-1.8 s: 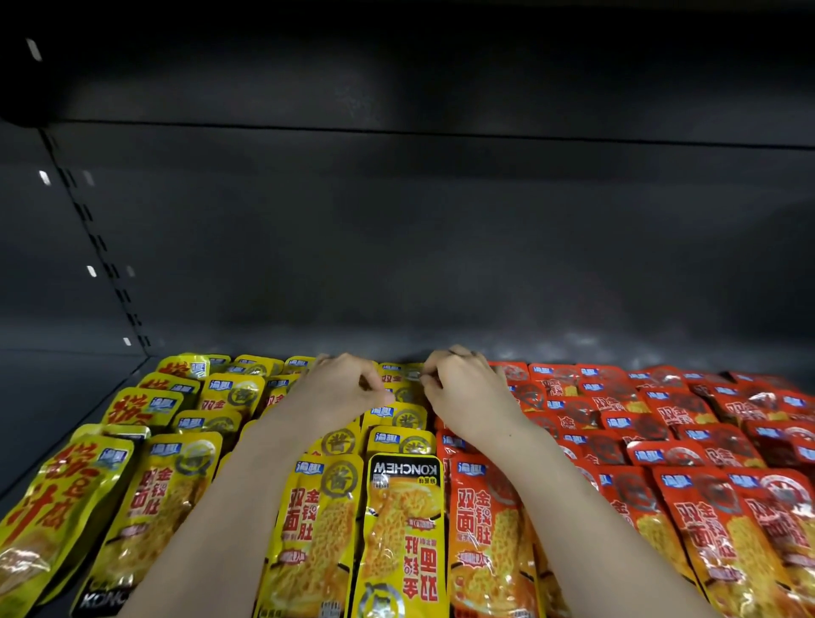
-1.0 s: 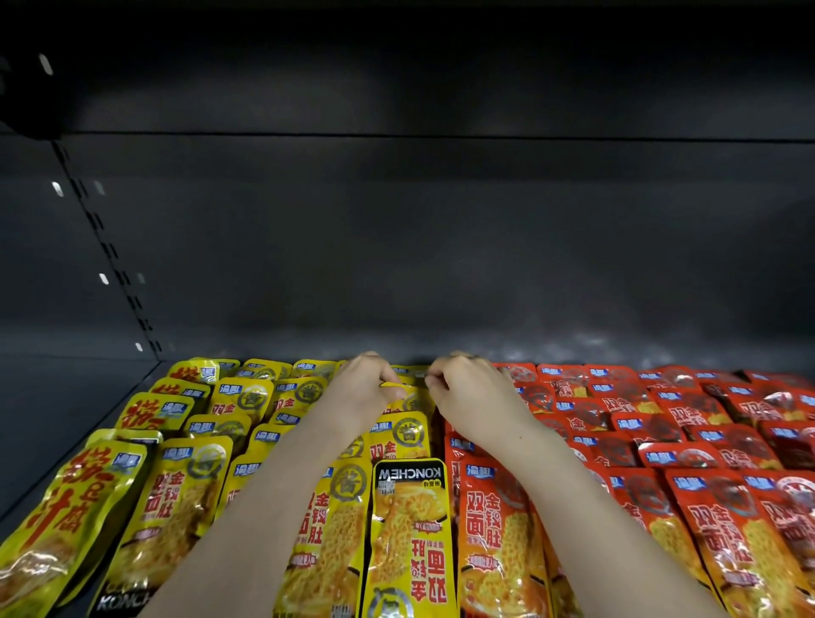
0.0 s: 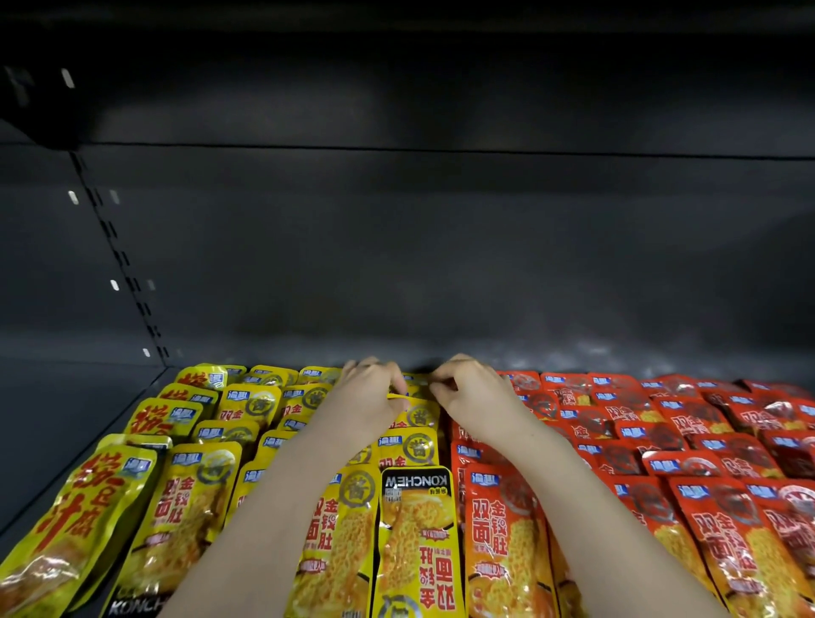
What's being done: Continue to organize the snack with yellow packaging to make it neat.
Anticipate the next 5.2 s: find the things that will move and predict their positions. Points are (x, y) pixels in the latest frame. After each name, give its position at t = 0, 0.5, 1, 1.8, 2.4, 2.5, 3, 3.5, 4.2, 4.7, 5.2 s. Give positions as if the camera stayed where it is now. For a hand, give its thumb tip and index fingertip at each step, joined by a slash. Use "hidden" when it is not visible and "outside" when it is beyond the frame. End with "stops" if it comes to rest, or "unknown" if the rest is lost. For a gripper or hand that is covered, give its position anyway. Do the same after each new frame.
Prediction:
yellow snack packet with inverted label: (418, 549) (418, 549) (418, 549) (418, 549) (418, 549) (418, 549) (418, 549) (418, 549) (419, 551) (420, 527) (421, 535)
yellow Konchew snack packet: (415, 412) (421, 413) (426, 407) (419, 404) (414, 404) (416, 402) (413, 407) (426, 399) (420, 408) (420, 408) hidden
left hand: (409, 393)/(404, 386) (423, 392)/(412, 391) (419, 390)/(415, 387) (395, 405)/(402, 416) (397, 387)/(398, 388) (397, 385)/(399, 386) (403, 390)/(407, 387) (407, 379)/(419, 389) (415, 466)/(418, 454) (408, 426)/(410, 418) (351, 459)/(348, 447)
right hand: (432, 380)/(426, 379) (443, 392)/(432, 383) (452, 376)/(438, 366) (427, 421)/(435, 420) (439, 395)/(430, 406) (439, 396)/(432, 408) (423, 412)/(426, 417) (435, 382)/(439, 392) (420, 459)/(429, 457) (436, 419)/(445, 426) (409, 448)/(411, 445)

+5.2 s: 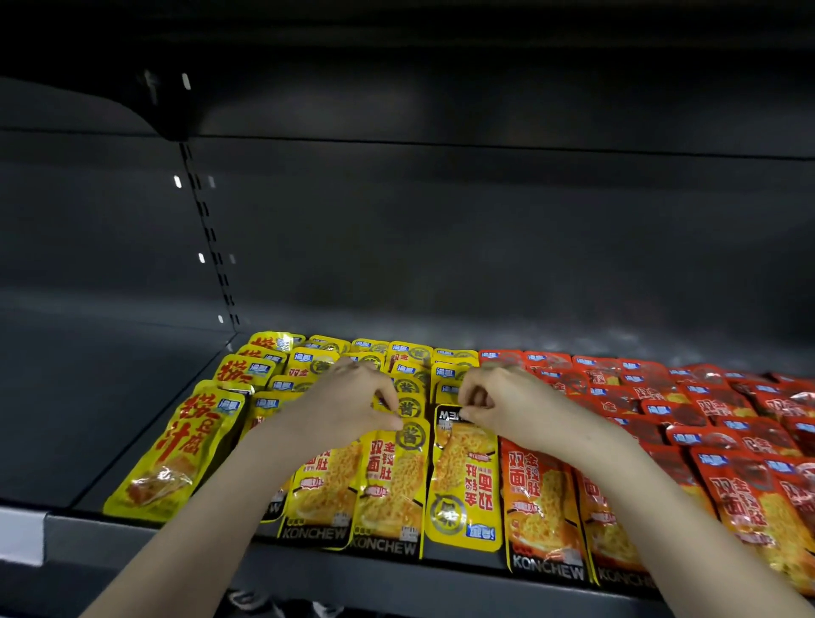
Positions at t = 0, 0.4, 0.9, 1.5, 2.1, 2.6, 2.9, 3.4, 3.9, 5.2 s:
yellow Konchew snack packet: (393, 487) (393, 487) (393, 487) (393, 487) (397, 482) (391, 478) (388, 467) (356, 462) stops
left hand: (404, 412)/(400, 403) (398, 384)/(397, 379) (390, 373)/(395, 360) (389, 354)/(401, 363) (399, 402)/(389, 406) (400, 404)/(406, 400) (386, 383)/(391, 379) (275, 377)/(283, 367) (306, 397)/(317, 378) (227, 389)/(216, 393)
right hand: (455, 407)/(456, 404) (424, 381)/(424, 383) (401, 404)/(408, 381) (408, 373)/(412, 374) (411, 413)/(422, 408) (405, 424)/(420, 406) (411, 402)/(415, 398) (351, 380)/(353, 383) (303, 429)/(323, 393) (213, 421)/(241, 372)

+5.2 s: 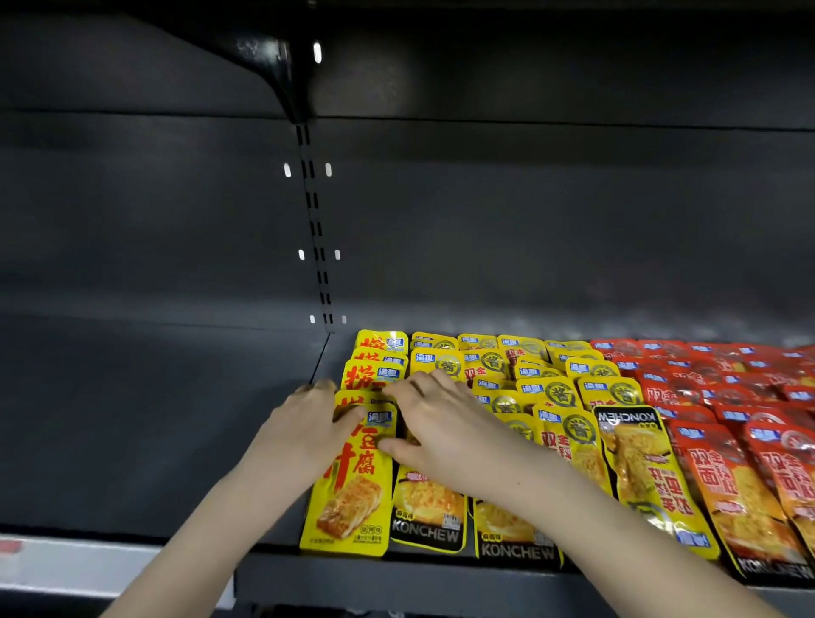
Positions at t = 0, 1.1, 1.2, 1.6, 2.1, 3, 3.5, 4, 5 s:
yellow tofu snack packet: (354, 478) (357, 458) (357, 458) (357, 458) (357, 458) (357, 458) (357, 458) (357, 458) hidden
left hand: (364, 397)/(344, 402) (386, 364)/(363, 345) (421, 355)/(409, 338) (490, 365)/(483, 356) (476, 365)/(481, 358) (500, 365)/(490, 344) (517, 338)/(519, 326) (650, 370)/(644, 351) outside
right hand: (375, 436)/(381, 379) (431, 392)/(428, 366) (470, 372)/(464, 365) (510, 370)/(517, 370) (498, 373)/(519, 374) (495, 349)/(493, 351) (539, 349)/(532, 346) (682, 379)/(670, 373) outside

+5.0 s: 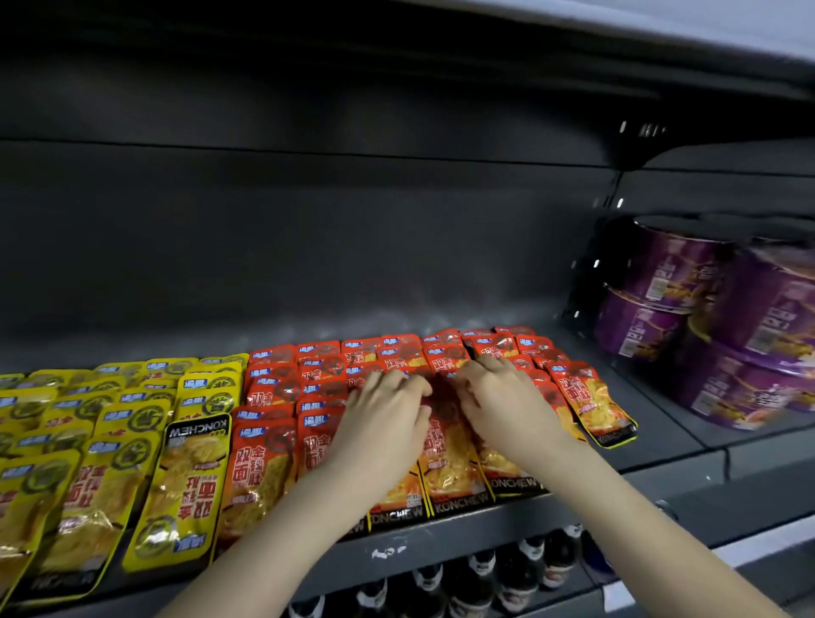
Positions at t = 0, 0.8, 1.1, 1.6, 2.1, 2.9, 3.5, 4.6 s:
red Konchew snack packet: (452, 459) (514, 442) (512, 445) (506, 447) (499, 444) stops
red Konchew snack packet: (507, 456) (578, 441) (576, 437) (576, 433) (570, 432) (557, 431) (555, 439) (555, 439)
left hand: (429, 396)/(432, 377) (477, 382)/(467, 363) (500, 389)/(492, 373) (506, 393)/(498, 373) (512, 367)/(501, 357) (487, 355)/(501, 355) (484, 355)/(487, 351) (447, 343)/(461, 337)
right hand: (463, 384)/(457, 376) (491, 385)/(478, 371) (515, 382)/(505, 364) (519, 387)/(509, 367) (527, 383)/(513, 369) (533, 365)/(515, 365) (524, 355)/(517, 356) (517, 347)/(510, 355)

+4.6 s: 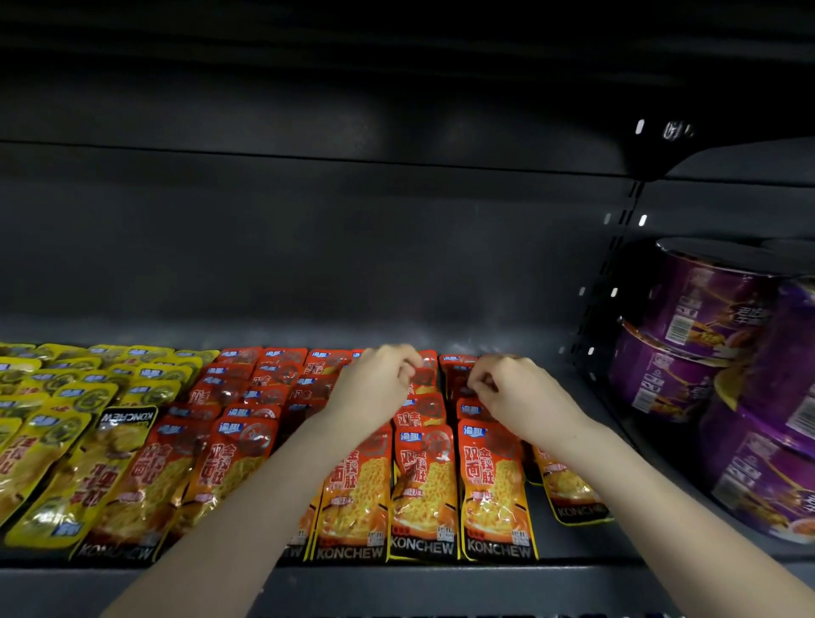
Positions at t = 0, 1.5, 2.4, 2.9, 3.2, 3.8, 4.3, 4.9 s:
left hand: (400, 365)/(421, 361) (403, 367)/(409, 361) (419, 375)/(421, 373) (416, 429)/(406, 407) (412, 428)/(407, 404) (538, 438)/(536, 416) (542, 427)/(535, 406) (525, 410)/(526, 389)
right hand: (481, 380)/(473, 388) (433, 370)/(443, 380) (425, 377)/(423, 363) (427, 425)/(435, 411) (422, 412)/(429, 399) (549, 417)/(545, 402) (549, 428)/(547, 415) (550, 398)/(544, 388)

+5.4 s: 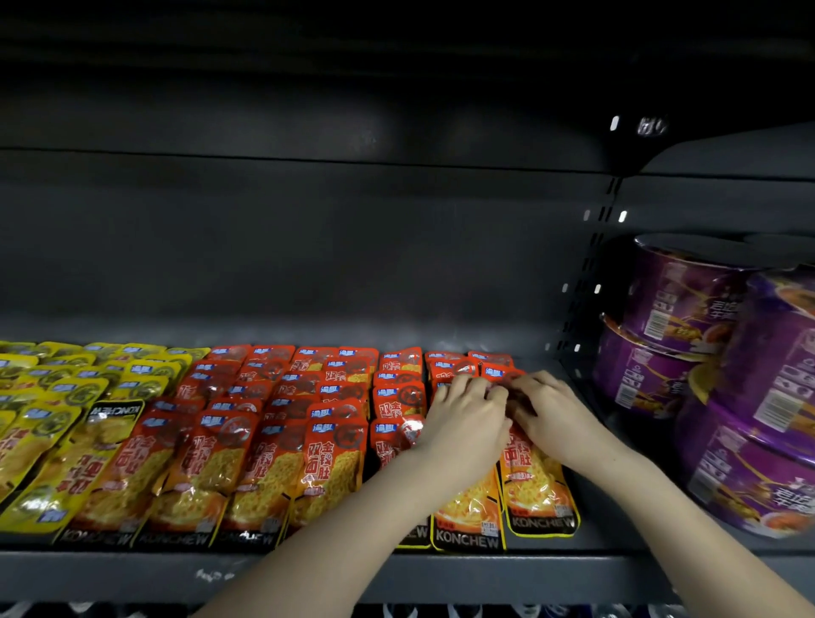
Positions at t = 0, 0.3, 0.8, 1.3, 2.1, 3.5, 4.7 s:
left hand: (506, 412)/(499, 383) (436, 392)/(441, 364) (321, 402)/(319, 398) (326, 384)/(329, 386) (328, 405)/(337, 401) (216, 389)/(233, 391) (229, 375)/(244, 360)
right hand: (512, 403)/(500, 382) (471, 384)/(461, 370) (349, 392)/(360, 394) (355, 386)/(365, 401) (355, 409)/(371, 415) (250, 386)/(262, 395) (270, 370)/(275, 392)

